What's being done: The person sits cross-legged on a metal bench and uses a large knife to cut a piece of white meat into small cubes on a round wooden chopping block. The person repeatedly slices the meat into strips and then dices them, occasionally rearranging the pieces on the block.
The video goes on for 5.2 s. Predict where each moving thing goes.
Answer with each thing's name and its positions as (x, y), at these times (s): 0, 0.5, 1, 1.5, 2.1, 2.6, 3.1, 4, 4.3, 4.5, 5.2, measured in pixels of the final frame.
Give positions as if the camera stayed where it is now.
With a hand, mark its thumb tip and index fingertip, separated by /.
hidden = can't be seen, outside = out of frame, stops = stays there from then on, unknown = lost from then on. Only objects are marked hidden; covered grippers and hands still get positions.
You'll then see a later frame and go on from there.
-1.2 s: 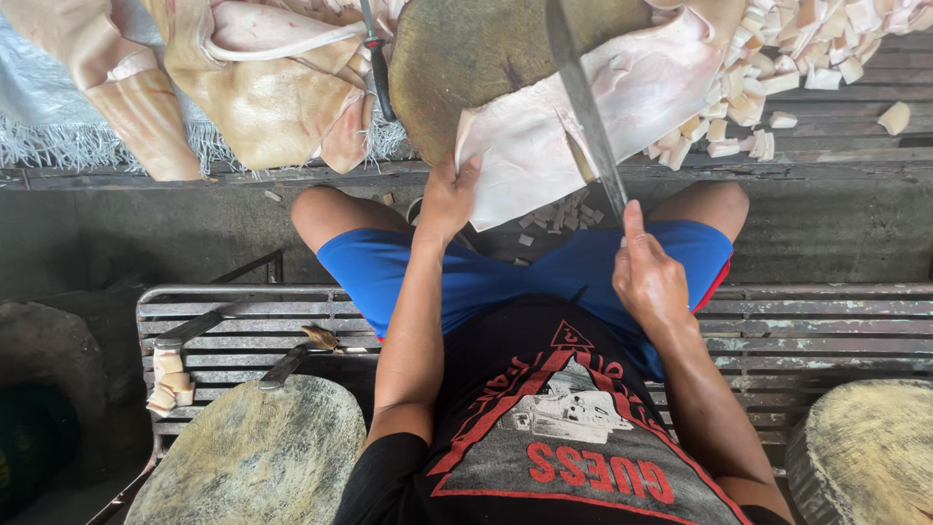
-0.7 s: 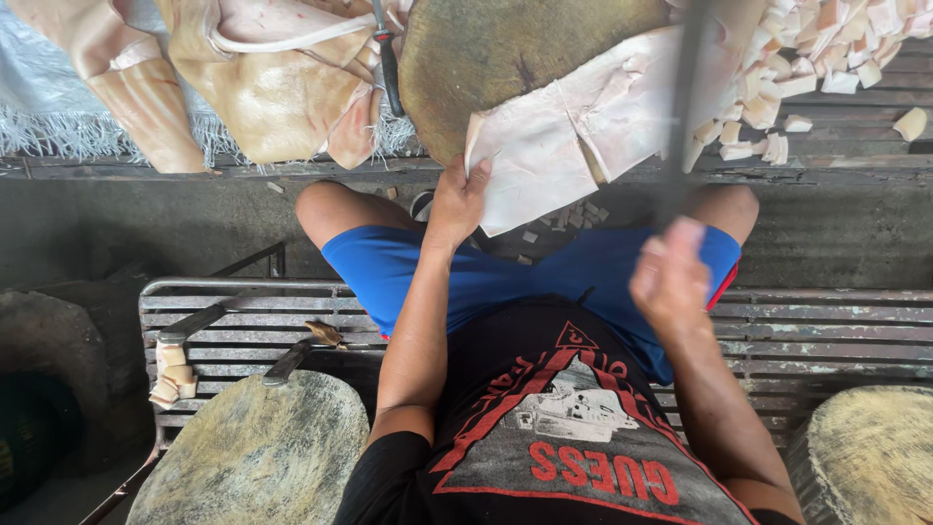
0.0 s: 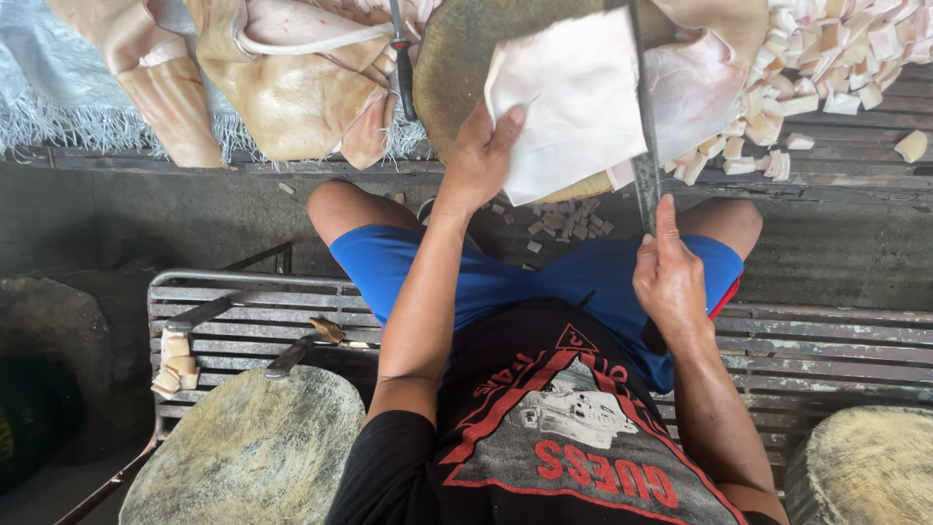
large knife: (643, 131) (569, 137) (576, 138) (616, 105) (596, 125) (602, 122) (566, 134) (725, 123) (555, 143) (580, 122) (627, 138)
square piece of white pork skin: (569, 105) (526, 141) (535, 142) (478, 160) (524, 150) (515, 156) (508, 160) (519, 153) (508, 162) (512, 153) (526, 153)
left hand: (518, 113)/(516, 94) (511, 163)/(493, 144) (515, 164)/(499, 143) (473, 157)/(478, 146) (492, 135)/(481, 108) (477, 144)/(468, 123) (475, 145)/(472, 127) (476, 136)/(469, 116) (480, 135)/(473, 118) (489, 132)/(470, 114) (499, 159)/(528, 76)
right hand: (649, 244)/(670, 196) (618, 259)/(619, 214) (625, 250)/(632, 204) (637, 237)/(648, 185) (627, 247)/(637, 202) (630, 259)/(649, 217) (607, 257)/(613, 209) (627, 262)/(674, 228) (600, 254)/(603, 203) (608, 244)/(625, 199) (631, 243)/(655, 194)

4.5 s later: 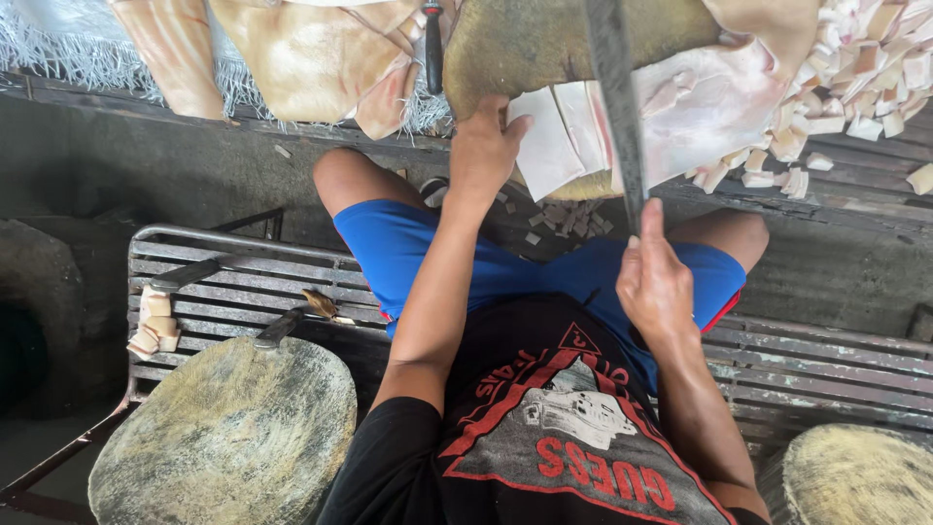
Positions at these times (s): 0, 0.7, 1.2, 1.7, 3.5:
large knife: (622, 117) (664, 138) (743, 133) (708, 125) (735, 109)
large sheet of pale pork skin: (711, 99) (711, 99) (718, 85) (764, 82) outside
square piece of white pork skin: (544, 143) (560, 144) (641, 129) (654, 134) (558, 28)
left hand: (523, 118)/(505, 98) (531, 147)/(573, 64) (600, 134)/(642, 114) (624, 125)/(651, 114) outside
right hand: (635, 244)/(661, 199) (656, 245)/(686, 198) (701, 254)/(741, 213) (689, 238)/(720, 192) (701, 229)/(737, 186)

